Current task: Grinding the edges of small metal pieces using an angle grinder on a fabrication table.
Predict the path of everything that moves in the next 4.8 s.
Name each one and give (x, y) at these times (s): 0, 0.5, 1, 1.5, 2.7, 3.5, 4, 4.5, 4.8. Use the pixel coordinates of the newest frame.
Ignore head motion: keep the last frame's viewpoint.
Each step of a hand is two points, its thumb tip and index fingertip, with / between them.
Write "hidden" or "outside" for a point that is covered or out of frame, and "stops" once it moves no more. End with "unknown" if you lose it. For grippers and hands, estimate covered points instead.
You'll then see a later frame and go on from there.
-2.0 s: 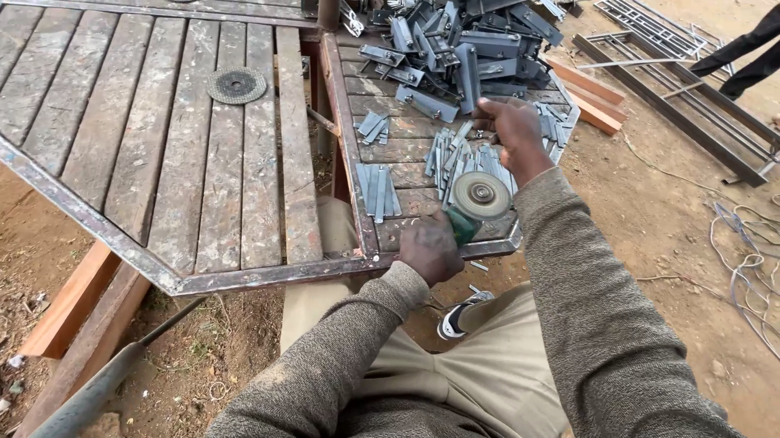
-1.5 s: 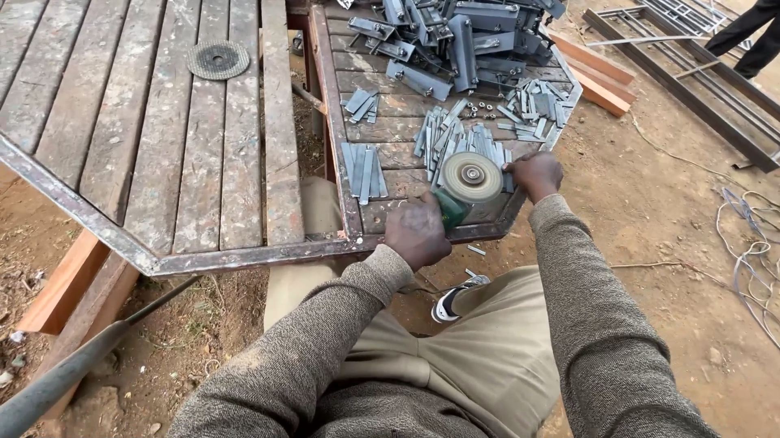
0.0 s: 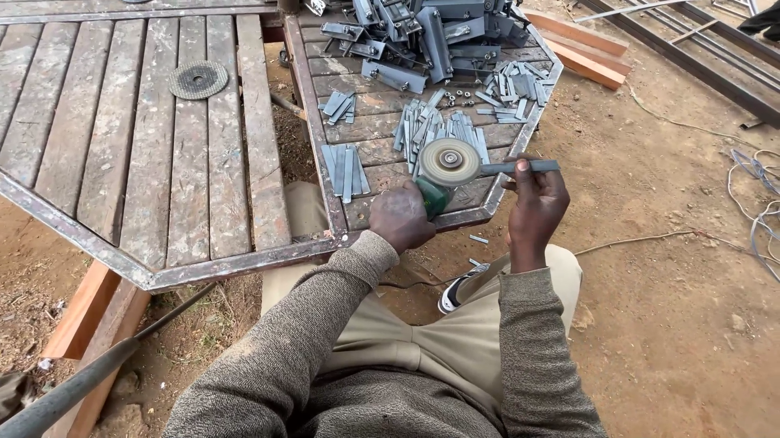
flat grey metal strip: (519, 167) (473, 188) (458, 203) (517, 177) (501, 171) (499, 177) (513, 179) stops
right hand: (524, 162)/(527, 161) (465, 182)/(463, 172) (454, 201)/(452, 196) (525, 169)/(520, 170) (504, 167)/(495, 162) (499, 173)/(499, 171) (510, 171)/(511, 174) (514, 171)/(507, 177) (509, 171)/(502, 176)

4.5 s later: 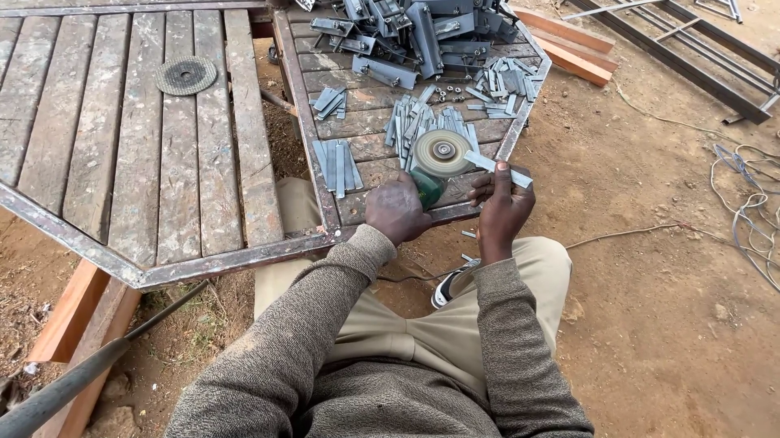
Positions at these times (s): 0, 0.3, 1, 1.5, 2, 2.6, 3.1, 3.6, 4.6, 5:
flat grey metal strip: (498, 169) (499, 171) (491, 176) (506, 174) (455, 189) (492, 177) (503, 177) (489, 192) (468, 183) (474, 176)
right hand: (505, 164)/(498, 170) (500, 164)/(493, 169) (497, 169)/(493, 164) (507, 170)/(502, 164) (447, 187)/(447, 174) (497, 176)/(487, 179) (509, 164)/(498, 164) (491, 182)/(494, 172) (468, 191)/(470, 184) (477, 177)/(477, 176)

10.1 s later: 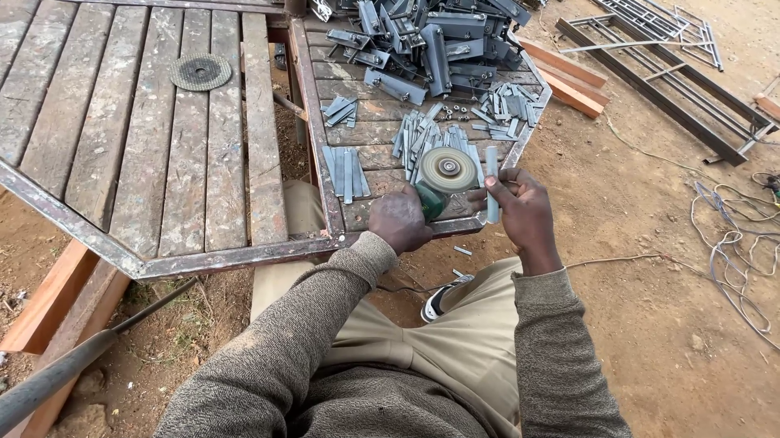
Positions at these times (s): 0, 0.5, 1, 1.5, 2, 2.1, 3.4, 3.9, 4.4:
green angle grinder: (439, 185) (438, 184) (440, 184) (438, 185) (439, 184) (439, 185) (459, 177) (449, 181) (444, 184)
flat grey metal strip: (492, 185) (499, 162) (499, 156) (497, 156) (496, 155) (496, 156) (385, 137) (353, 172) (353, 172)
right hand: (487, 184)/(486, 180) (493, 162)/(506, 154) (491, 159)/(498, 152) (500, 154)/(499, 149) (495, 154)/(495, 149) (490, 154)/(495, 149) (384, 136)/(392, 123) (364, 167)/(358, 158) (492, 112)/(490, 106)

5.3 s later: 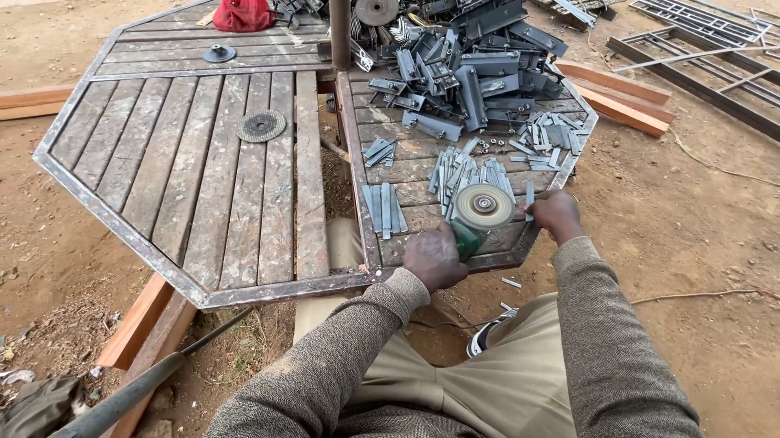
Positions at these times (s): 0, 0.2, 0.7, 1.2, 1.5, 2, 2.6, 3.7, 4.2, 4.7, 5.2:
flat grey metal strip: (529, 201) (543, 190) (536, 204) (512, 234) (526, 228) (524, 220) (555, 224) (555, 220) (542, 228) (534, 223) (551, 221)
right hand: (530, 212)/(538, 206) (536, 201)/(541, 195) (527, 198)/(526, 196) (503, 225)/(503, 218) (516, 222)/(517, 220) (511, 221)/(511, 222) (546, 221)/(545, 220) (537, 211)/(533, 215) (532, 219)/(526, 223) (524, 218)/(517, 211) (538, 221)/(543, 207)

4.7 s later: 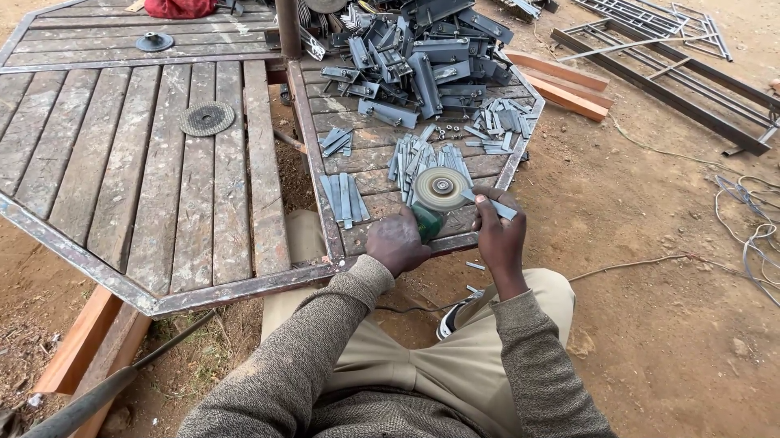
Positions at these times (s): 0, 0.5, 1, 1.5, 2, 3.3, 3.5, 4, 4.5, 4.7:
flat grey metal strip: (489, 203) (504, 201) (510, 208) (485, 203) (477, 204) (483, 208) (476, 197) (483, 206) (484, 201) (484, 196)
right hand: (479, 199)/(473, 193) (492, 201)/(496, 187) (512, 190)/(493, 200) (492, 204)/(496, 203) (481, 207)/(482, 207) (480, 216)/(482, 211) (480, 204)/(479, 202) (486, 204)/(488, 212) (478, 206)/(488, 205) (481, 198)/(484, 203)

